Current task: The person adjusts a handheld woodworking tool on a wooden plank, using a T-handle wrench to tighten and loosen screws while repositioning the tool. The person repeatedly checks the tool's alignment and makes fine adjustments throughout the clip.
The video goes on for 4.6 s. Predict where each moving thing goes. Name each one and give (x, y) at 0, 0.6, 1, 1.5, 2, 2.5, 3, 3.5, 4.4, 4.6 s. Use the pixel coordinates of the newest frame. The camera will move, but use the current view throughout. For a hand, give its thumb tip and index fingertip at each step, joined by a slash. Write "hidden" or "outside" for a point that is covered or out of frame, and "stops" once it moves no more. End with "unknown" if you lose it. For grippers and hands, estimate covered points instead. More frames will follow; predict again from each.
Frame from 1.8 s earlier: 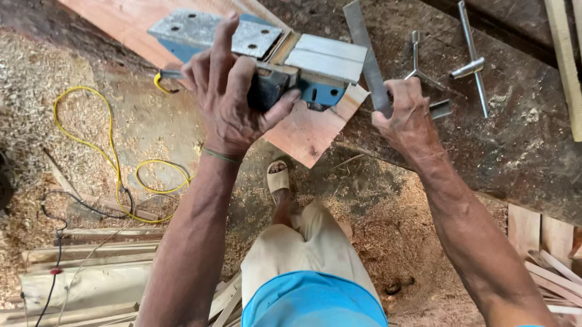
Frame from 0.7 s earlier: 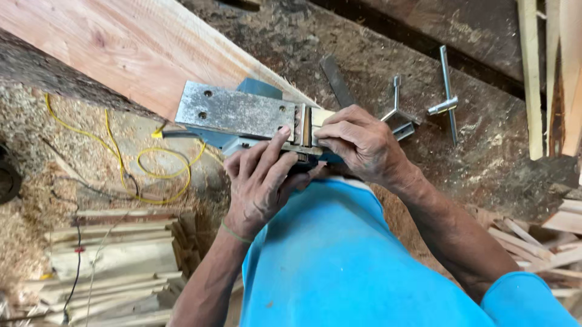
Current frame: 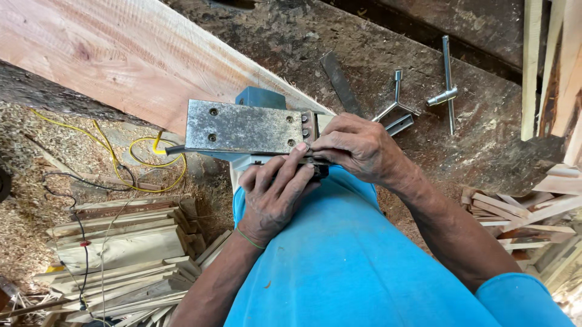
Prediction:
left hand: (316, 182)/(310, 163) (317, 181)/(312, 165) (313, 182)/(314, 164) (312, 181)/(315, 165) (320, 185)/(311, 167) (324, 183)/(307, 166) (326, 182)/(308, 167) (329, 181)/(312, 165) (320, 196)/(296, 166) (306, 194)/(298, 171)
right hand: (320, 157)/(315, 145) (324, 139)/(326, 135) (315, 153)/(306, 141) (313, 155)/(307, 142) (330, 107)/(321, 96) (325, 114)/(311, 95) (331, 113)/(310, 105) (334, 114)/(314, 107) (330, 147)/(325, 115) (327, 151)/(327, 138)

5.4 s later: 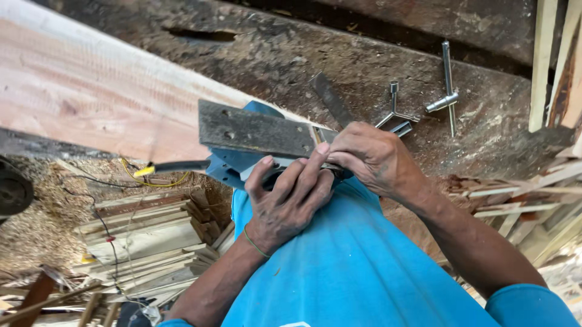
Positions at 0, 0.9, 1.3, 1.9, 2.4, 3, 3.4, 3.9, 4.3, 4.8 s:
blue electric hand planer: (276, 138) (283, 138) (283, 138) (287, 143) (282, 140) (279, 140) stops
left hand: (327, 176)/(325, 174) (326, 170)/(331, 176) (330, 171)/(331, 176) (327, 176)/(330, 180) (328, 177)/(328, 182) (330, 175)/(330, 177) (330, 174)/(329, 176) (330, 175)/(329, 176) (334, 184)/(319, 162) (331, 194)/(318, 152)
right hand: (331, 159)/(330, 151) (338, 153)/(338, 150) (332, 160)/(332, 152) (349, 147)/(339, 115) (340, 144)/(321, 118) (330, 165)/(309, 118) (334, 159)/(309, 116) (332, 160)/(313, 121) stops

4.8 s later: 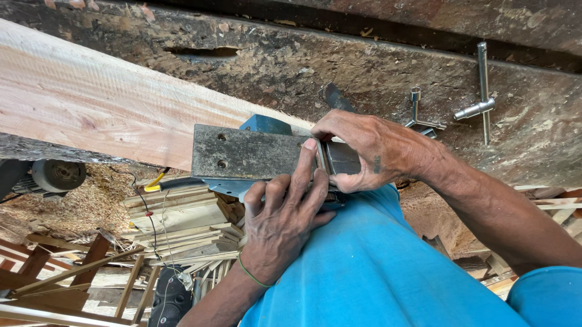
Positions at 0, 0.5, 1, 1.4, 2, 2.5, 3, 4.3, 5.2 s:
blue electric hand planer: (276, 156) (276, 159) (273, 171) (270, 173) (273, 174) (267, 176) (265, 168) stops
Y-shaped three-way socket wrench: (415, 121) (415, 121) (415, 121) (415, 121) (420, 115) (357, 156) (337, 159) (340, 158) (321, 159)
left hand: (332, 213)/(317, 172) (330, 214)/(319, 171) (314, 208)/(316, 196) (319, 219)/(316, 197) (322, 216)/(319, 198) (316, 215)/(312, 200) (318, 214)/(309, 194) (318, 218)/(305, 198) (318, 219)/(305, 196)
right hand: (340, 177)/(315, 136) (339, 181)/(322, 125) (416, 108)/(415, 104) (452, 99)/(451, 95) (419, 115)/(414, 110) (370, 153)/(350, 152) (349, 147)/(327, 147) (341, 159)/(324, 146) (332, 157)/(309, 156)

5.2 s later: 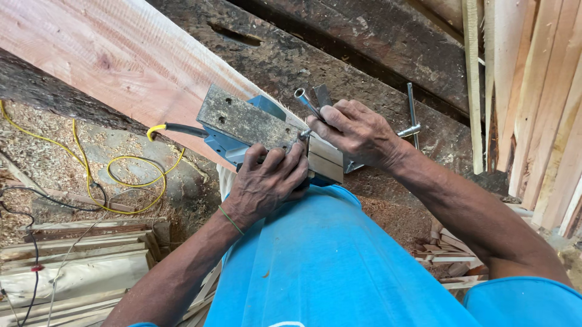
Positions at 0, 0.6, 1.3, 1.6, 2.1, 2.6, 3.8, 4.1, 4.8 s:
Y-shaped three-way socket wrench: (323, 118) (324, 115) (325, 121) (326, 112) (329, 115) (331, 115) (329, 142) (327, 144) (323, 140)
left hand: (306, 191)/(302, 156) (305, 188)/(302, 156) (305, 187)/(304, 156) (304, 184)/(303, 155) (304, 187)/(305, 154) (304, 185)/(304, 155) (298, 187)/(292, 176) (298, 186)/(293, 176) (296, 182)/(290, 173)
right hand: (326, 128)/(312, 119) (327, 125)/(313, 114) (342, 126)/(313, 123) (330, 116)/(320, 113) (327, 125)/(319, 113) (327, 118)/(321, 112) (326, 156)/(315, 148) (327, 154)/(312, 152) (318, 145)/(308, 138)

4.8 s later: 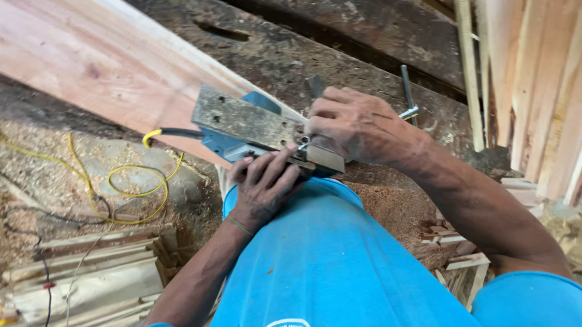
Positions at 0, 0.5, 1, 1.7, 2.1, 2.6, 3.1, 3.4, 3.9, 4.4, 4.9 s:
blue electric hand planer: (266, 130) (278, 147) (307, 178) (298, 172) (298, 172) (292, 163) (289, 164) (288, 166) (291, 168) (287, 178) (265, 174)
metal try square: (317, 86) (317, 86) (374, 175) (420, 156) (267, 89) (243, 98) (236, 100) (232, 99) (217, 79) (352, 114) (352, 114)
Y-shaped three-way socket wrench: (326, 132) (414, 175) (420, 182) (420, 182) (420, 182) (420, 182) (420, 182) (420, 182) (420, 182) (420, 182) (405, 169)
left hand: (302, 177)/(295, 169) (308, 176)/(285, 173) (321, 185)/(300, 186) (314, 176)/(288, 181) (316, 177)/(289, 177) (315, 171)/(295, 166) (315, 172)/(295, 169) (315, 173)/(295, 171) (316, 175)/(296, 171) (316, 188)/(292, 185) (304, 184)/(277, 187)
right hand: (321, 138)/(310, 131) (409, 163)/(413, 165) (352, 177)/(363, 157) (419, 172)/(420, 157) (306, 121)/(314, 109) (273, 107)/(280, 97) (271, 111)/(277, 101) (272, 114)/(277, 105) (268, 101)/(271, 94) (389, 137)/(388, 129) (406, 154)/(412, 154)

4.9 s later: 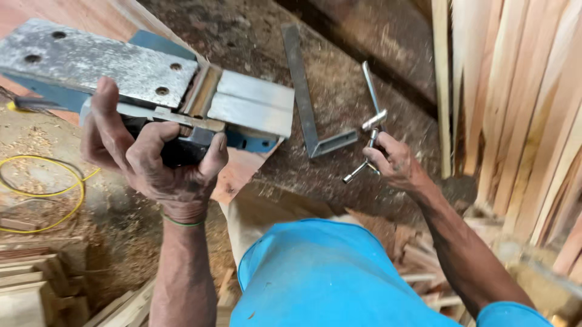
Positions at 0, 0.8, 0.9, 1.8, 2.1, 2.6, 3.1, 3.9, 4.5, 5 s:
blue electric hand planer: (150, 91) (163, 113) (160, 111) (148, 88) (143, 86) (141, 85) (143, 86) (154, 106) (172, 114) (182, 115)
metal try square: (304, 100) (304, 100) (304, 100) (304, 100) (304, 100) (304, 100) (304, 100) (304, 100) (357, 80) outside
Y-shaped three-way socket wrench: (368, 160) (296, 28) (285, 21) (203, 3) (202, 15) (193, 20) (188, 22) (321, 37) (324, 66) hidden
left hand: (221, 128)/(174, 127) (229, 143)/(183, 146) (228, 143)/(181, 146) (235, 129)/(199, 125) (231, 132)/(201, 126) (229, 131)/(202, 126) (230, 135)/(201, 131) (224, 146)/(166, 141) (227, 151)/(164, 138) (232, 146)/(182, 133)
right hand: (368, 152)/(376, 152) (316, 15)/(307, 9) (306, 16)/(293, 9) (217, 11)/(229, 32) (211, 22)/(223, 40) (201, 36)/(218, 42) (204, 42)/(207, 39) (331, 51)/(338, 28) (341, 138)/(353, 116) (244, 42)/(226, 13)

